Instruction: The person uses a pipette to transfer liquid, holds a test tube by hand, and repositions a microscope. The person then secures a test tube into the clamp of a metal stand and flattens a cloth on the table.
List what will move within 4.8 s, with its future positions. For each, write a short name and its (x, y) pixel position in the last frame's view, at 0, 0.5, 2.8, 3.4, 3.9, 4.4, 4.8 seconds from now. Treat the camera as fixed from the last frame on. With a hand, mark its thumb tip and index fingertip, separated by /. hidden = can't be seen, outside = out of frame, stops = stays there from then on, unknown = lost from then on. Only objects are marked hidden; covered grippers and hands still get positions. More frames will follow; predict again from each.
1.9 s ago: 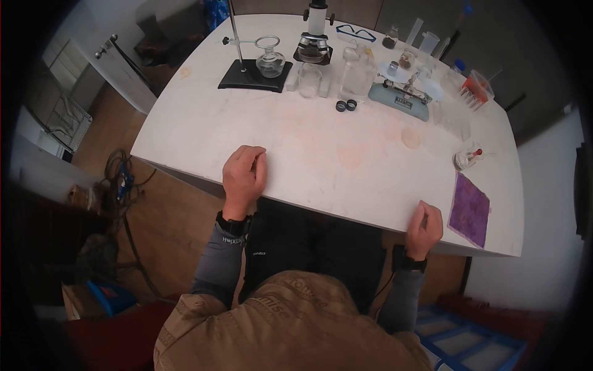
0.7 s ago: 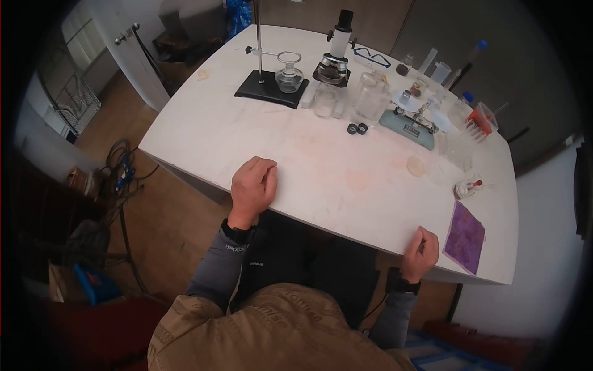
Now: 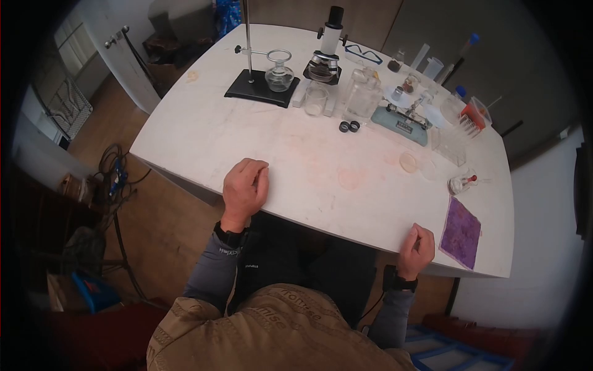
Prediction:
left hand: (264, 168)/(265, 167) (264, 170)/(265, 167) (264, 169)/(265, 167) (264, 169)/(266, 166) (265, 168)/(266, 165) (282, 67)/(286, 63) (317, 28)/(321, 27)

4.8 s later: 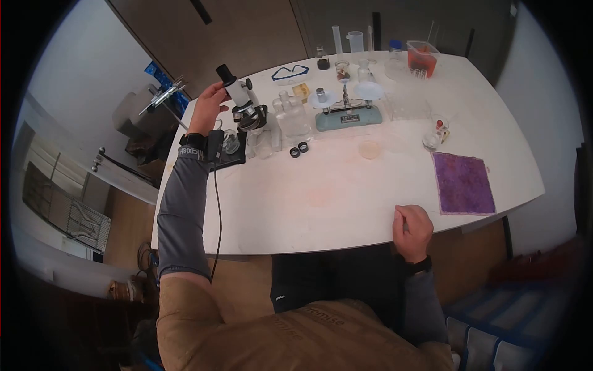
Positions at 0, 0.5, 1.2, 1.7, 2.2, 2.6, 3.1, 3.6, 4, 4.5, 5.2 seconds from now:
petri dish with orange residue: (250, 122) (250, 122) (250, 122) (250, 122) (250, 122) (250, 121) (249, 120) (244, 127) (285, 163) (336, 160) (336, 158)
left hand: (222, 90)/(227, 84) (224, 83)/(233, 91) (224, 85)/(232, 92) (223, 86)/(232, 87) (224, 119)/(218, 112) (256, 129)/(236, 125) (257, 127)/(240, 125) (252, 133)/(235, 130) (295, 172)/(276, 155) (344, 167)/(327, 153) (368, 159)/(355, 136)

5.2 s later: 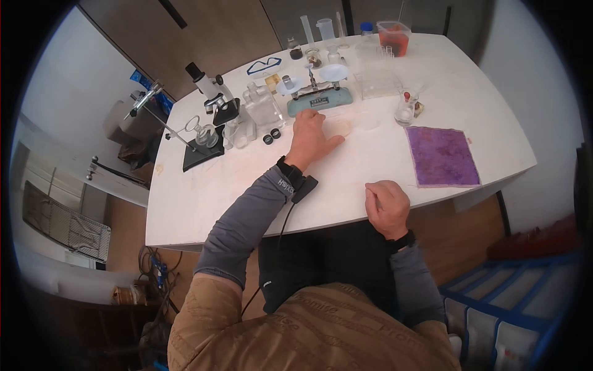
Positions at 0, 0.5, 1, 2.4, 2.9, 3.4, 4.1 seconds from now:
petri dish with pale residue: (339, 129) (338, 128) (286, 133) (222, 114) (224, 112) stops
left hand: (337, 138)/(323, 117) (343, 135)/(329, 124) (290, 141)/(275, 130) (226, 120)/(203, 100) (226, 118)/(204, 99) (223, 117)/(201, 101) (235, 108)/(196, 96)

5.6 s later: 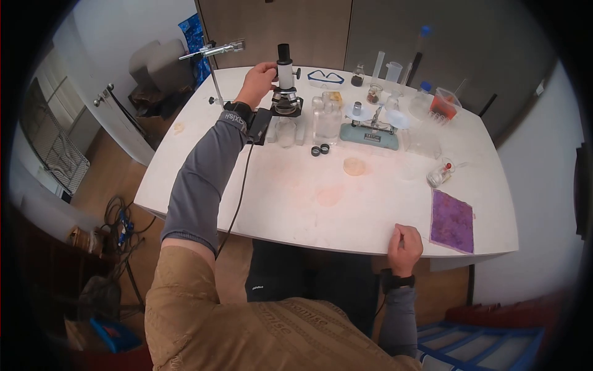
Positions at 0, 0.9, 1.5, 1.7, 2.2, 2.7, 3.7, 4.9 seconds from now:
left hand: (274, 69)/(279, 66) (265, 100)/(268, 79) (275, 109)/(274, 78) (273, 108)/(273, 77) (270, 171)/(271, 168) stops
right hand: (399, 231)/(398, 226) (399, 230)/(399, 226) (399, 230)/(399, 226) (399, 230)/(399, 226) (401, 231)/(402, 227) (399, 240)/(406, 227) outside (412, 227)/(412, 227)

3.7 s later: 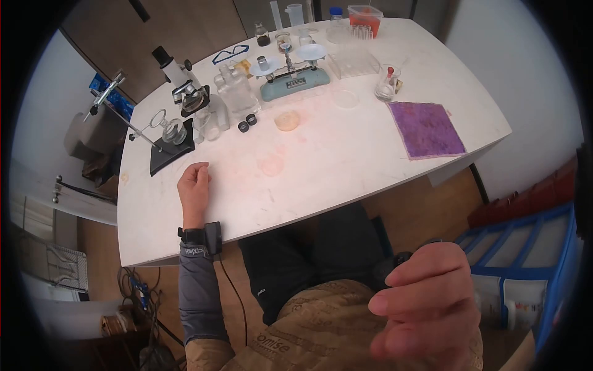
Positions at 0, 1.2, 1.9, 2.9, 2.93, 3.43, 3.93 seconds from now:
right hand: outside (379, 153)/(378, 153) stops

